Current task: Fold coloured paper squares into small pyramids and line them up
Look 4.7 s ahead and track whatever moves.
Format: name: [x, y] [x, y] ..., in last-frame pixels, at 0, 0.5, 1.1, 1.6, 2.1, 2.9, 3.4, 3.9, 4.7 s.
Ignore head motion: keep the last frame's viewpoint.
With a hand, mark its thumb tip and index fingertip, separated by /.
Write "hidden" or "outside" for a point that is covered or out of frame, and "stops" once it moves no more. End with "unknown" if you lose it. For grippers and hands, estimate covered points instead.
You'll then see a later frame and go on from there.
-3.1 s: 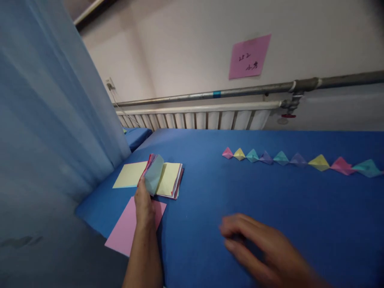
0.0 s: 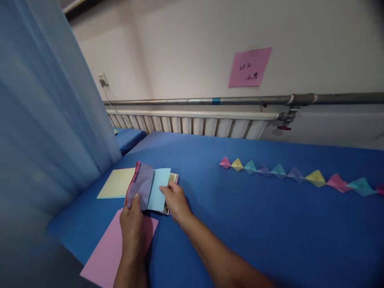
light blue paper square: [159, 190] [154, 188] [217, 274] outside [244, 281] outside outside outside outside
bunch of coloured paper sheets: [140, 186] [135, 186] [129, 186] [133, 182] [149, 189] stops
right hand: [160, 187]/[163, 191] [162, 185]/[163, 188] [230, 248]/[225, 244] [247, 267]/[249, 264] [263, 267]/[257, 258] outside unknown

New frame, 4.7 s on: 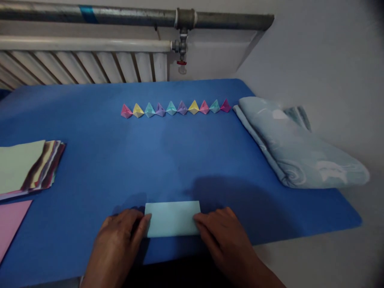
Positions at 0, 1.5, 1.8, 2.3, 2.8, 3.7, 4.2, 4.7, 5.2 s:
light blue paper square: [172, 218] [174, 219] [174, 217] [173, 217] [173, 218] [182, 219] [173, 222] [173, 224] [174, 228]
left hand: [148, 217]/[144, 221] [149, 216]/[145, 220] [149, 213]/[143, 223] [149, 211]/[142, 224] [147, 212]/[143, 212] [182, 225]/[171, 211] [142, 229]/[133, 214] [185, 261]/[194, 240] [176, 262]/[180, 242]
right hand: [203, 220]/[194, 222] [205, 219]/[197, 224] [204, 218]/[195, 222] [203, 217]/[195, 220] [203, 218]/[194, 221] [194, 267]/[186, 235] [203, 259]/[192, 236] [216, 258]/[201, 242] [199, 239]/[192, 210]

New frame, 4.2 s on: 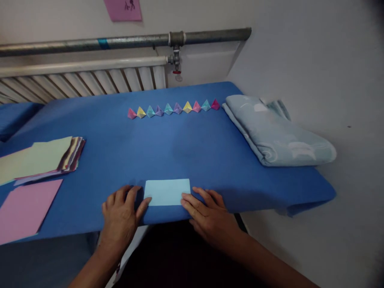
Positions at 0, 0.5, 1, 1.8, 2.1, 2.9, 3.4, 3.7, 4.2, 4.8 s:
light blue paper square: [167, 192] [167, 192] [166, 192] [181, 190] [183, 188] [182, 191] stops
left hand: [143, 197]/[137, 188] [175, 219]/[182, 202] [168, 218]/[171, 203] [174, 192]/[175, 176] [174, 191]/[175, 175] [174, 180]/[176, 184] [175, 178]/[176, 184] [175, 178]/[176, 184] [175, 180]/[175, 184] [175, 190]/[179, 186]
right hand: [189, 217]/[181, 201] [201, 218]/[188, 205] [184, 197]/[180, 179] [197, 205]/[192, 197] [200, 197]/[194, 193] [198, 196]/[191, 194] [194, 197]/[187, 193] [195, 196]/[187, 192] [193, 199]/[187, 193] [183, 199]/[185, 198]

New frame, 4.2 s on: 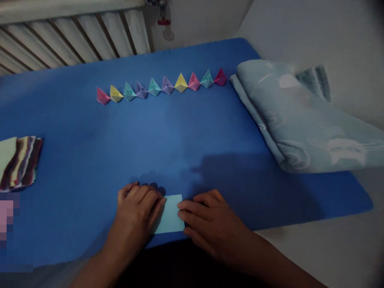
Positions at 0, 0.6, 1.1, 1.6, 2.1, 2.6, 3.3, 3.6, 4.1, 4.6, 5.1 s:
light blue paper square: [170, 214] [168, 215] [165, 213] [165, 213] [148, 205] [148, 213] [145, 217] [148, 213] [147, 223] [150, 232] [137, 229]
left hand: [161, 198]/[163, 200] [162, 214]/[167, 206] [162, 223]/[167, 209] [161, 223]/[167, 209] [156, 224]/[163, 213] [146, 227]/[147, 219] [116, 228]/[113, 220] [152, 256]/[158, 231] [129, 263]/[131, 246] [141, 255]/[146, 248] [134, 250]/[143, 245]
right hand: [185, 228]/[178, 217] [171, 227]/[175, 221] [168, 230]/[175, 222] [187, 226]/[176, 210] [165, 221]/[155, 222] [163, 224]/[155, 234] [164, 223]/[155, 234] [165, 224]/[154, 231] [165, 237]/[157, 228] [181, 243]/[163, 236] [170, 237]/[163, 234]

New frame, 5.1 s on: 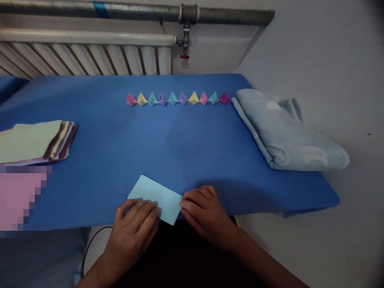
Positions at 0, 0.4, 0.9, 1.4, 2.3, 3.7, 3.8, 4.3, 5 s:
light blue paper square: [158, 198] [154, 193] [154, 192] [156, 191] [156, 191] [153, 192] [153, 192] [152, 194] [164, 251]
left hand: [154, 214]/[162, 211] [156, 210]/[161, 210] [155, 205]/[156, 207] [157, 203]/[154, 207] [158, 201]/[153, 207] [152, 204]/[146, 207] [151, 204]/[148, 199] [144, 223]/[159, 209] [149, 229]/[154, 228]
right hand: [185, 207]/[178, 205] [185, 199]/[181, 200] [183, 195]/[181, 198] [184, 194]/[184, 197] [185, 193]/[186, 197] [175, 198]/[171, 195] [181, 196]/[178, 192] [183, 197]/[178, 195] [168, 279]/[158, 204]

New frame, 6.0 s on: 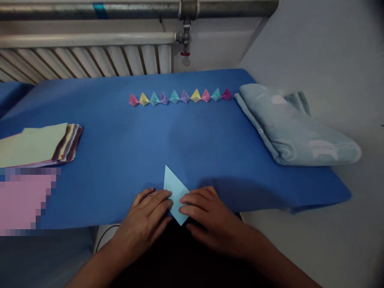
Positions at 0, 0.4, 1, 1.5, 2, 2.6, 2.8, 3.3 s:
light blue paper square: [176, 194] [179, 192] [182, 192] [182, 190] [181, 189] [179, 185] stops
left hand: [167, 213]/[173, 202] [176, 213]/[178, 200] [172, 205]/[177, 202] [173, 202]/[178, 199] [175, 200]/[178, 199] [174, 195]/[174, 196] stops
right hand: [193, 221]/[180, 216] [194, 214]/[187, 204] [206, 198]/[199, 194] [212, 195]/[206, 194] [205, 196]/[200, 196] [203, 193]/[200, 195] [202, 191]/[201, 195] [202, 189]/[202, 194]

